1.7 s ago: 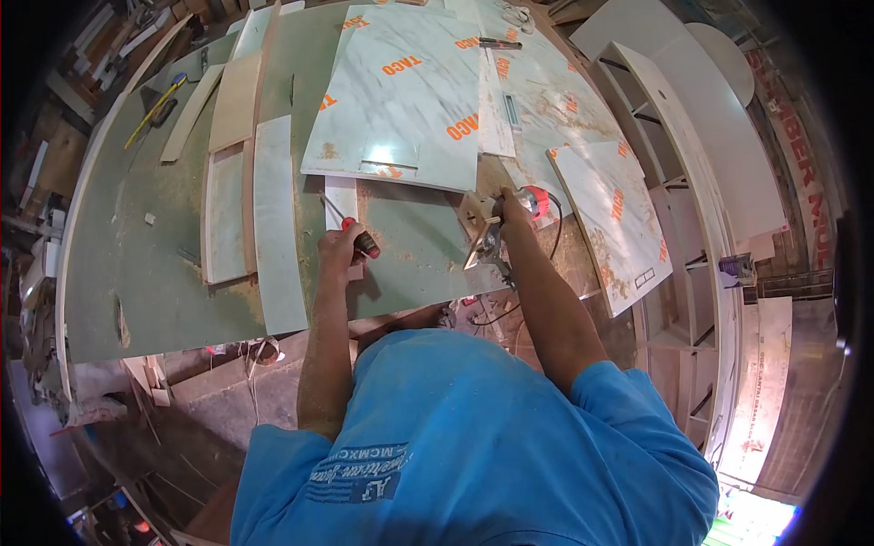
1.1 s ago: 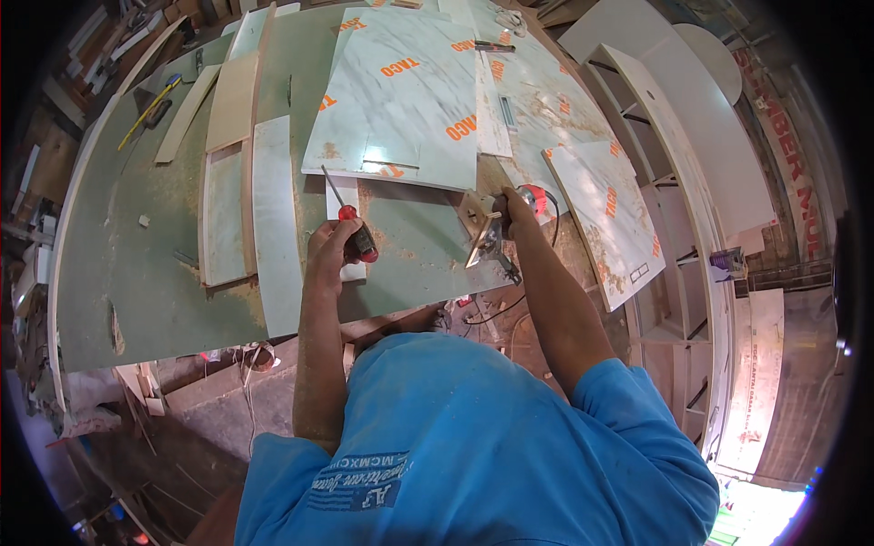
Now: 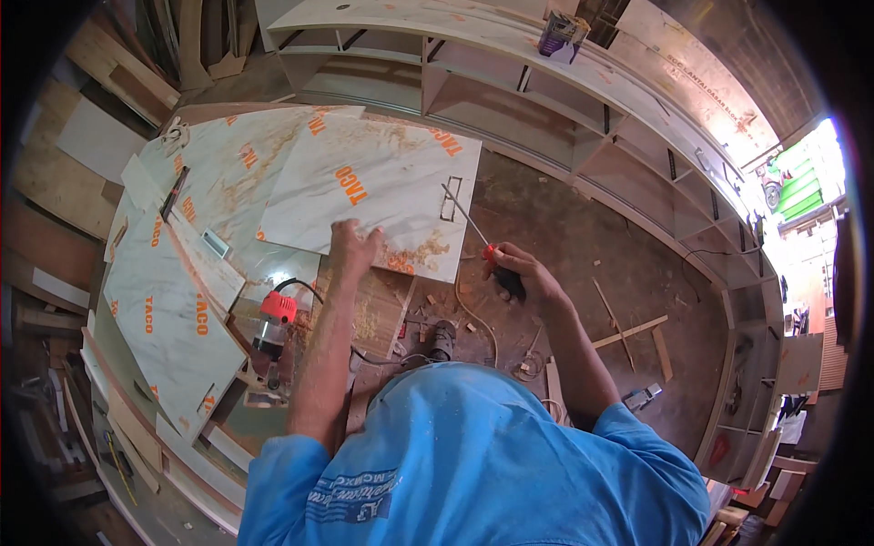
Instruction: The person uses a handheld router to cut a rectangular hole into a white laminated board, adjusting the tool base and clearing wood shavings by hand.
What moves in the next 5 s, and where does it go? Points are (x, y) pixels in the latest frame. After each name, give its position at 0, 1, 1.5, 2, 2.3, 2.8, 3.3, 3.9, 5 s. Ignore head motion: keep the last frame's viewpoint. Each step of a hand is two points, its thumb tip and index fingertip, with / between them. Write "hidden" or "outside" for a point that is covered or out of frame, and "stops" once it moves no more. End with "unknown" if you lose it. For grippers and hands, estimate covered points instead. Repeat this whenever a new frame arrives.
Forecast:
red and black screwdriver: (490, 251) (497, 209) (485, 185) (469, 222) (463, 233) (494, 186) (492, 175) (479, 164) (497, 212)
left hand: (381, 230)/(354, 219) (362, 183)/(321, 179) (364, 183)/(324, 178) (364, 184)/(322, 178) (366, 184)/(324, 177) (365, 184)/(324, 179) (361, 187)/(321, 181) stops
right hand: (498, 250)/(486, 259) (499, 209)/(513, 224) (484, 185)/(496, 193) (465, 229)/(479, 236) (457, 240)/(473, 240) (497, 194)/(505, 188) (498, 174)/(507, 170) (485, 161)/(495, 158) (502, 213)/(509, 216)

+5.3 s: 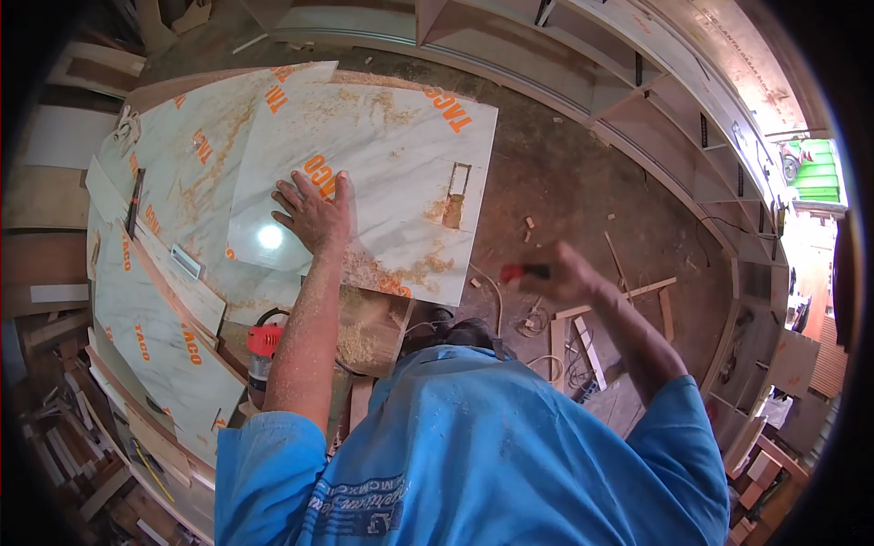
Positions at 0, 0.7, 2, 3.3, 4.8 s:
red and black screwdriver: (509, 273) (508, 247) (520, 245) (311, 262) (286, 274)
red handheld router with edge guide: (261, 363) (261, 363) (261, 363) (261, 363) (285, 440)
left hand: (343, 176)/(290, 174) (343, 175)/(292, 173) (346, 177)/(319, 162) (376, 430)/(377, 404) (312, 457)/(320, 442)
right hand: (516, 275)/(515, 263) (511, 265)/(518, 248) (506, 257)/(517, 253) (320, 283)/(318, 257) (292, 425)/(291, 415)

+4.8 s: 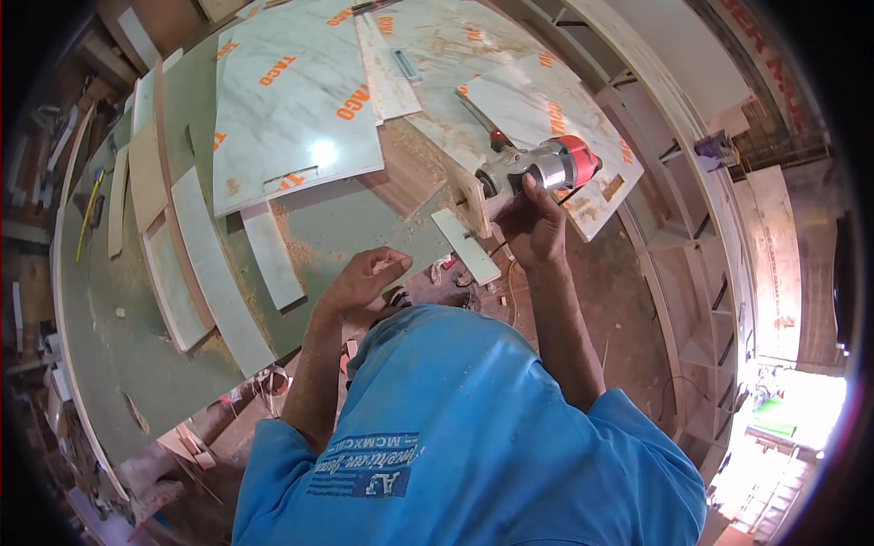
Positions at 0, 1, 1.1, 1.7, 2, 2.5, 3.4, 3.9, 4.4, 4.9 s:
red handheld router with edge guide: (537, 172) (617, 219) (618, 219) (614, 221) (611, 219) (608, 222) (579, 215) (446, 199) (369, 207) (390, 208)
left hand: (409, 266)/(409, 268) (488, 265)/(482, 266) (494, 267)/(489, 267) (523, 274)/(517, 276) (522, 274)/(522, 272) (514, 279)/(518, 271) (531, 248)/(539, 262) (437, 165)/(449, 170) (389, 222)/(357, 177) (420, 229)/(378, 193)
right hand: (529, 177)/(514, 178) (610, 219)/(598, 202) (612, 219)/(599, 201) (603, 233)/(594, 200) (602, 236)/(593, 202) (612, 240)/(600, 203) (543, 228)/(563, 197) (463, 256)/(472, 215) (458, 91)/(459, 96) (411, 73)/(427, 69)

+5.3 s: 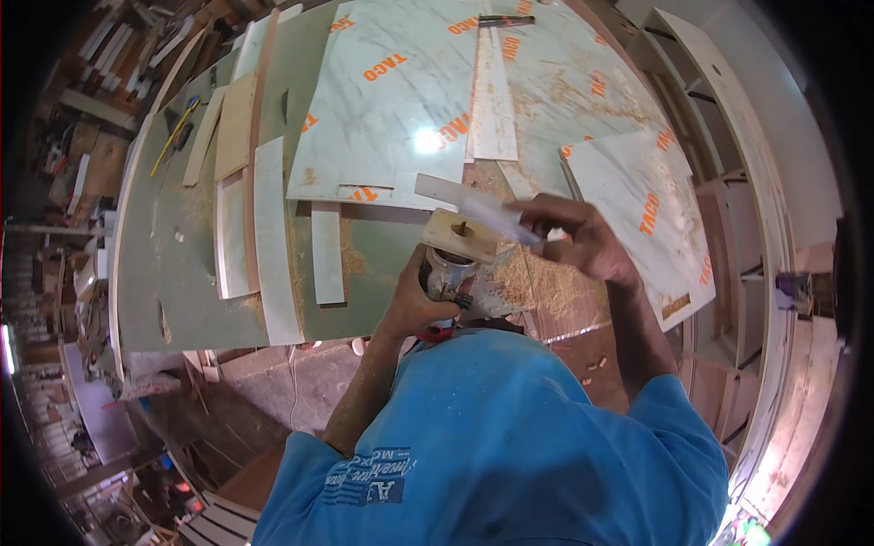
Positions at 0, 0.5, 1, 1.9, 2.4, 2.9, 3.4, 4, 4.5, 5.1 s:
red handheld router with edge guide: (448, 277) (447, 303) (446, 326) (455, 340) (479, 321) (475, 299) (407, 271) (407, 289) (408, 301) (411, 304)
rectangular metal recessed handle: (508, 222) (478, 290) (471, 316) (483, 334) (486, 353) (506, 327) (525, 244) (443, 266) stops
left hand: (459, 308)/(446, 239) (454, 330)/(451, 256) (461, 350)/(454, 275) (473, 361)/(466, 289) (480, 358)/(467, 298) (487, 357)/(467, 285) (414, 269)/(402, 238) (402, 290)/(405, 252) (418, 312)/(423, 263) (422, 298)/(421, 268)
right hand: (537, 245)/(514, 204) (514, 313)/(494, 276) (510, 343)/(493, 291) (511, 363)/(503, 310) (525, 371)/(519, 331) (538, 350)/(528, 312) (529, 264)/(538, 251) (432, 294)/(441, 296) (426, 331)/(437, 314) (435, 334)/(443, 309)

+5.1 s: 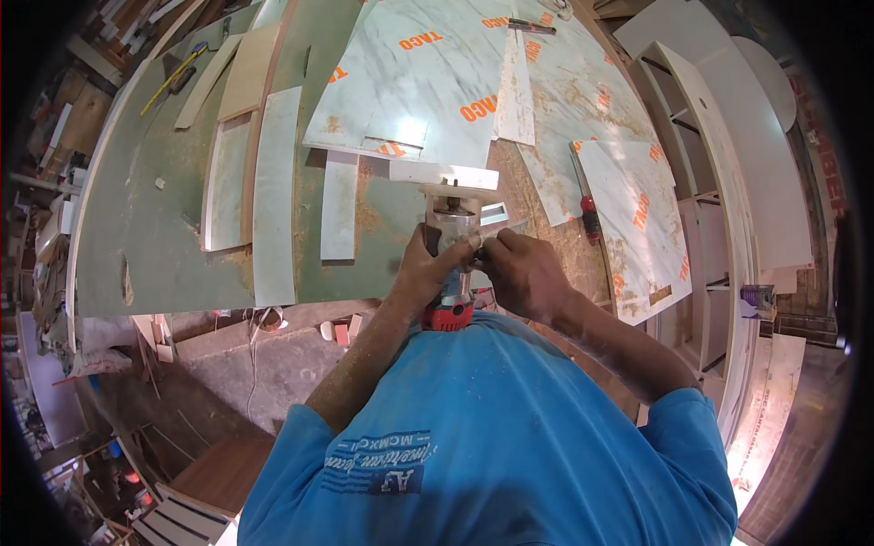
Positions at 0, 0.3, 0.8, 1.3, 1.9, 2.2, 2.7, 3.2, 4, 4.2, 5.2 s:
red handheld router with edge guide: (451, 253) (461, 246) (459, 242) (447, 246) (444, 247) (477, 251) (479, 270) (488, 267) (488, 253) stops
rectangular metal recessed handle: (493, 214) (493, 214) (493, 214) (493, 214) (533, 183) (536, 200) (515, 210) (528, 212) (532, 197) (518, 195) (496, 193)
left hand: (473, 242)/(459, 220) (482, 248)/(465, 219) (481, 249)/(464, 220) (466, 244)/(453, 220) (467, 257)/(440, 221) (506, 281)/(474, 229) (509, 297)/(478, 240) (513, 294)/(485, 236) (514, 282)/(477, 237) (514, 274)/(476, 238) (508, 274)/(473, 237)
right hand: (476, 284)/(488, 257) (492, 274)/(494, 261) (498, 271)/(498, 259) (493, 258)/(489, 235) (540, 205)/(533, 185) (566, 221)/(538, 183) (551, 245)/(518, 210) (555, 250)/(534, 207) (554, 217)/(533, 194) (546, 205)/(525, 187) (537, 208)/(507, 188)

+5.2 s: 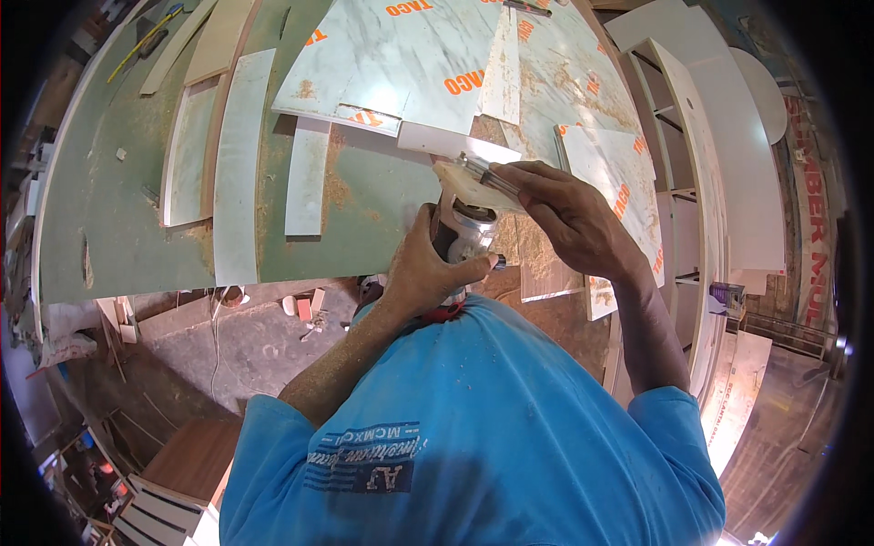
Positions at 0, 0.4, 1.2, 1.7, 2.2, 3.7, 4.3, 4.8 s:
rectangular metal recessed handle: (494, 176) (499, 172) (481, 173) (479, 175) (474, 173) (475, 174) (471, 186) (476, 179)
left hand: (491, 261)/(453, 217) (491, 259)/(454, 208) (477, 254)/(449, 210) (480, 256)/(450, 218) (474, 256)/(449, 218) (480, 255)/(448, 215) stops
right hand: (531, 194)/(499, 169) (536, 188)/(506, 165) (513, 185)/(485, 167) (513, 190)/(481, 169) (510, 189)/(479, 170) (515, 187)/(486, 173) (509, 196)/(478, 182) (510, 192)/(483, 176)

